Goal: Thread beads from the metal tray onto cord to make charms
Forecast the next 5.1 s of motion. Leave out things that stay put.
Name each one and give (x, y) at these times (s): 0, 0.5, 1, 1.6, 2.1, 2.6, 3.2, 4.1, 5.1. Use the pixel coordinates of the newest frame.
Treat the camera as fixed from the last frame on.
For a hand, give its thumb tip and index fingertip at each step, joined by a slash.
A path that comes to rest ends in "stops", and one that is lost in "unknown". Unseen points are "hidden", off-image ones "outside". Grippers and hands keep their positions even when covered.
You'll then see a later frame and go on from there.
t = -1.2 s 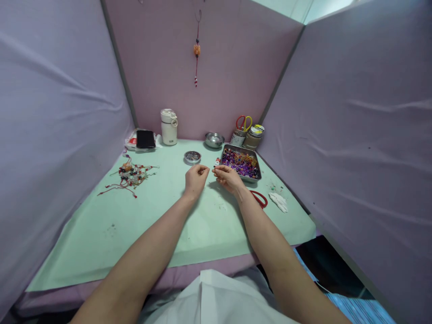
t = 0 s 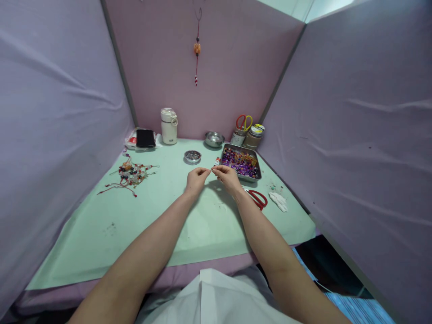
left hand: (211, 170)/(210, 173) (199, 158)/(210, 171) (212, 172)/(210, 175) (210, 172)/(208, 174) (210, 173)/(208, 174) (208, 169)/(207, 170) (208, 168)/(208, 170) (208, 170)/(209, 171) (211, 172)/(211, 175)
right hand: (213, 170)/(212, 170) (215, 168)/(213, 168) (212, 171)/(212, 172) (234, 159)/(232, 161) unknown

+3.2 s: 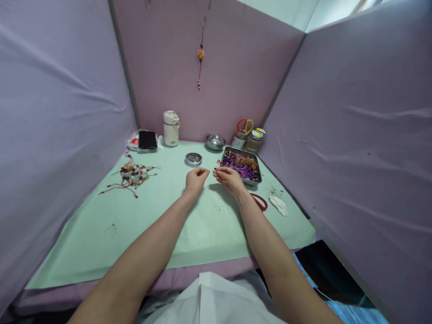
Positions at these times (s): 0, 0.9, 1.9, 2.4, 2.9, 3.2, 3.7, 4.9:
left hand: (209, 171)/(209, 173) (209, 172)/(210, 174) (212, 175)/(212, 177) (214, 175)/(213, 177) (200, 168)/(198, 169) (192, 164)/(190, 164) (194, 165)/(192, 165) (211, 170)/(210, 171)
right hand: (216, 172)/(218, 170) (216, 172)/(217, 170) (214, 174)/(214, 174) (216, 172)/(216, 174) (225, 165)/(224, 166) (221, 167)/(219, 167) stops

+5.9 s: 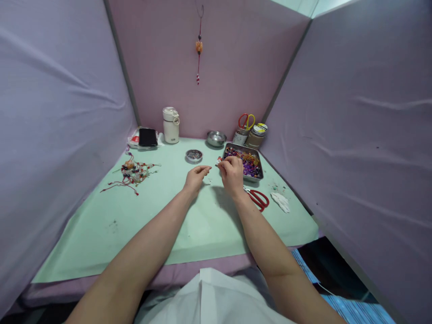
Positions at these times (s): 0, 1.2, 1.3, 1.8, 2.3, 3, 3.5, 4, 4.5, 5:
right hand: (220, 164)/(218, 167) (220, 166)/(217, 169) (220, 166)/(217, 169) (219, 165)/(218, 168) (220, 166)/(217, 169) (219, 167)/(216, 169) (214, 169)/(214, 171) (216, 168)/(215, 170) (215, 170)/(213, 172) (213, 172)/(212, 172)

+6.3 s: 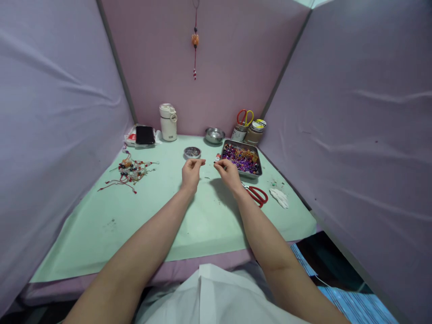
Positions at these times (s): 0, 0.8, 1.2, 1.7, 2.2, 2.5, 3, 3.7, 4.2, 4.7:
left hand: (202, 160)/(202, 162) (205, 163)/(204, 164) (210, 167)/(208, 163) (212, 169)/(211, 166) (213, 170)/(213, 172) (214, 167)/(212, 168) (213, 165)/(212, 166) (214, 165)/(212, 166) (211, 163)/(211, 164) (207, 160)/(206, 160)
right hand: (216, 164)/(215, 167) (212, 167)/(212, 170) (213, 167)/(214, 168) (213, 168)/(214, 171) (214, 166)/(213, 169) (216, 164)/(214, 165) (212, 169)/(212, 171) (212, 168)/(213, 171) (209, 174)/(209, 175) (206, 179)/(208, 180)

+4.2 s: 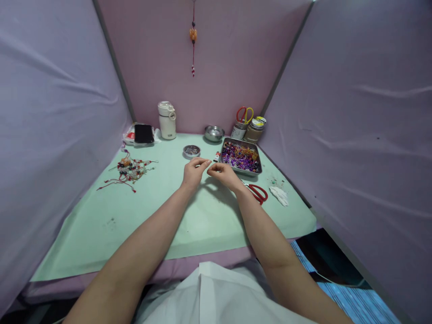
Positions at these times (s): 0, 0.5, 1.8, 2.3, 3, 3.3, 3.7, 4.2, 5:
thin beading cord: (208, 167) (205, 170) (214, 172) (214, 170) (213, 171) (212, 172) (212, 172) (215, 171) (215, 171)
left hand: (210, 161)/(210, 162) (206, 158)/(204, 158) (217, 168)/(215, 171) (214, 165)/(212, 167) (214, 165)/(211, 167) (213, 164)/(212, 167) (214, 164)/(211, 167) (217, 166)/(215, 168) (218, 167)/(216, 171)
right hand: (208, 172)/(208, 174) (205, 177)/(207, 178) (213, 166)/(213, 167) (213, 163)/(214, 166) (235, 152)/(233, 153) (230, 161)/(227, 162) (230, 162)/(228, 162) (218, 157)/(217, 155) (217, 162)/(217, 160)

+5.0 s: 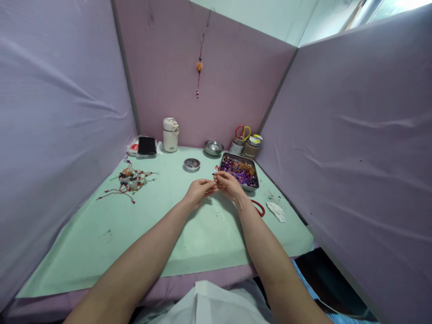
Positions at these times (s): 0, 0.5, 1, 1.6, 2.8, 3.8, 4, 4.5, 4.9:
left hand: (218, 182)/(216, 184) (217, 182)/(216, 185) (217, 181)/(215, 185) (215, 180)/(214, 182) (212, 176)/(211, 177) (215, 178)/(213, 180) stops
right hand: (218, 176)/(217, 174) (217, 177)/(217, 174) (216, 178)/(216, 174) (216, 178)/(216, 172) (230, 176)/(229, 175) (220, 172)/(219, 171) (219, 173)/(219, 172) stops

